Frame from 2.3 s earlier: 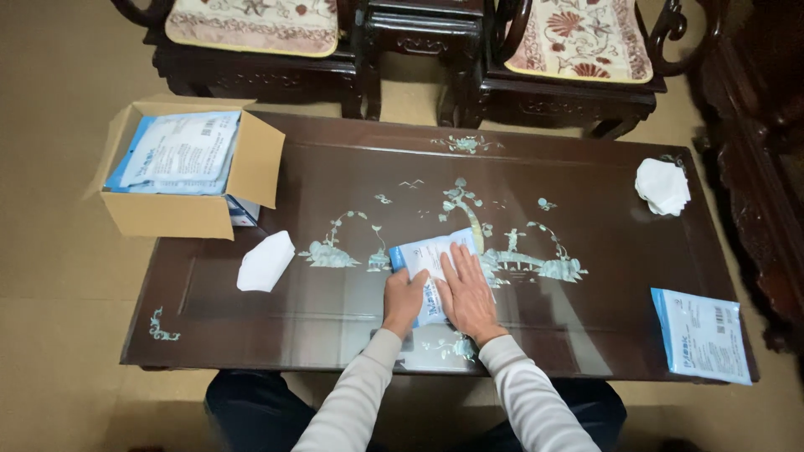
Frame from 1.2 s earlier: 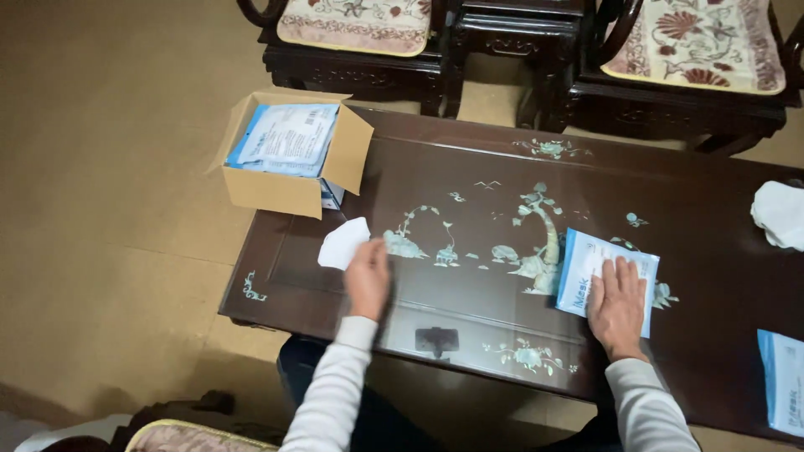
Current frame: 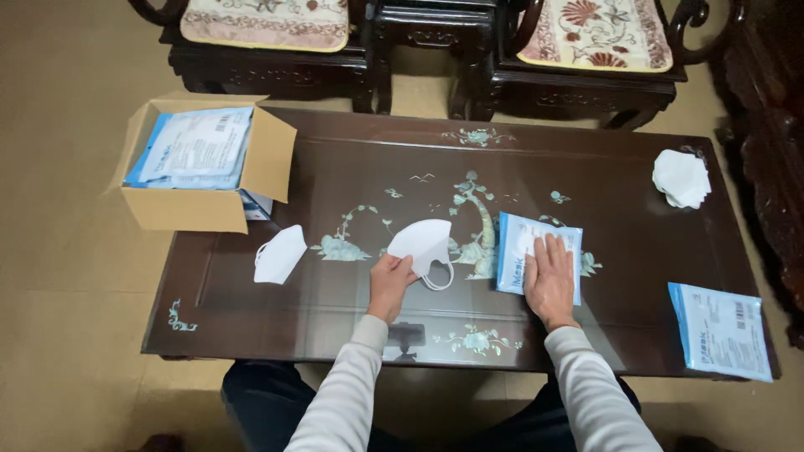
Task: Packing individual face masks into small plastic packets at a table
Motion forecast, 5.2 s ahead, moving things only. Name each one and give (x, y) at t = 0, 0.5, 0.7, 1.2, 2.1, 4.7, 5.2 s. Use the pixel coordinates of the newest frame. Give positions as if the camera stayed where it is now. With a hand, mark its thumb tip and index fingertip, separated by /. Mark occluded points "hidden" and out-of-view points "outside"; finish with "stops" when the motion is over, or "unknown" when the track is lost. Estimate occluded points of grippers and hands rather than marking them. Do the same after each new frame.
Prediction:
white folded face mask: (421, 245) (423, 244) (424, 246) (424, 240) (419, 264) hidden hidden
left hand: (413, 255)/(409, 250) (410, 253)/(412, 251) (411, 252)/(413, 252) (420, 258)/(421, 258) (382, 237)/(412, 238) unknown
right hand: (528, 258)/(537, 239) (525, 257)/(547, 237) (500, 252)/(507, 236) (430, 257)/(429, 261) (435, 260)/(439, 251) unknown

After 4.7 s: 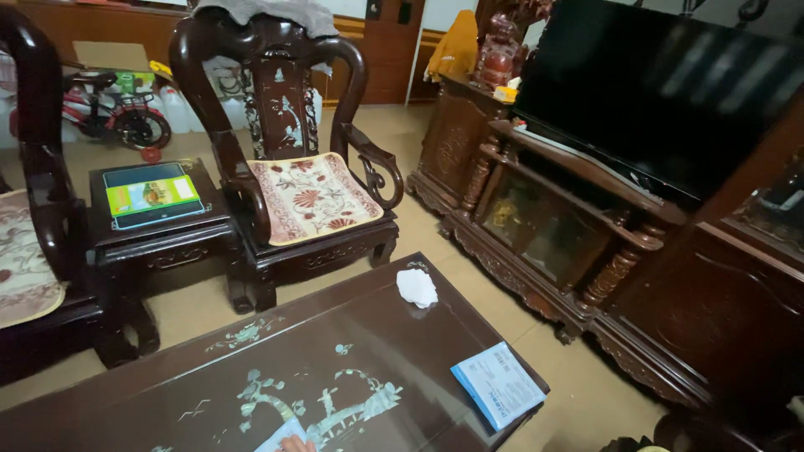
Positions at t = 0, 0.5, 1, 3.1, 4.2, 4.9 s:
blue and white plastic packet: hidden hidden (284, 450) hidden (339, 425) (339, 425)

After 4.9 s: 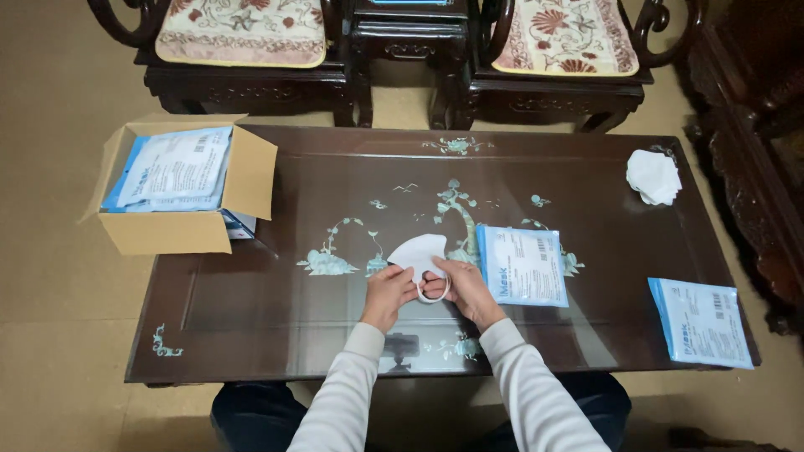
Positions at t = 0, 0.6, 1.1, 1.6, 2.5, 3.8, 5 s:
blue and white plastic packet: (521, 265) (521, 265) (521, 265) (522, 263) (468, 271) (441, 281) (157, 137)
white folded face mask: (418, 256) (420, 259) (415, 277) (418, 276) (433, 280) hidden hidden
left hand: (414, 269)/(411, 270) (414, 272)/(416, 269) (381, 252)/(405, 252) (416, 266)/(415, 266) (423, 274)/(423, 274) (439, 278)/(423, 281) (105, 156)/(107, 156)
right hand: (432, 259)/(428, 270) (432, 273)/(429, 270) (431, 274)/(434, 264) (497, 256)/(506, 244) (454, 279)/(456, 282) (453, 278)/(462, 253) (472, 289)/(487, 265)

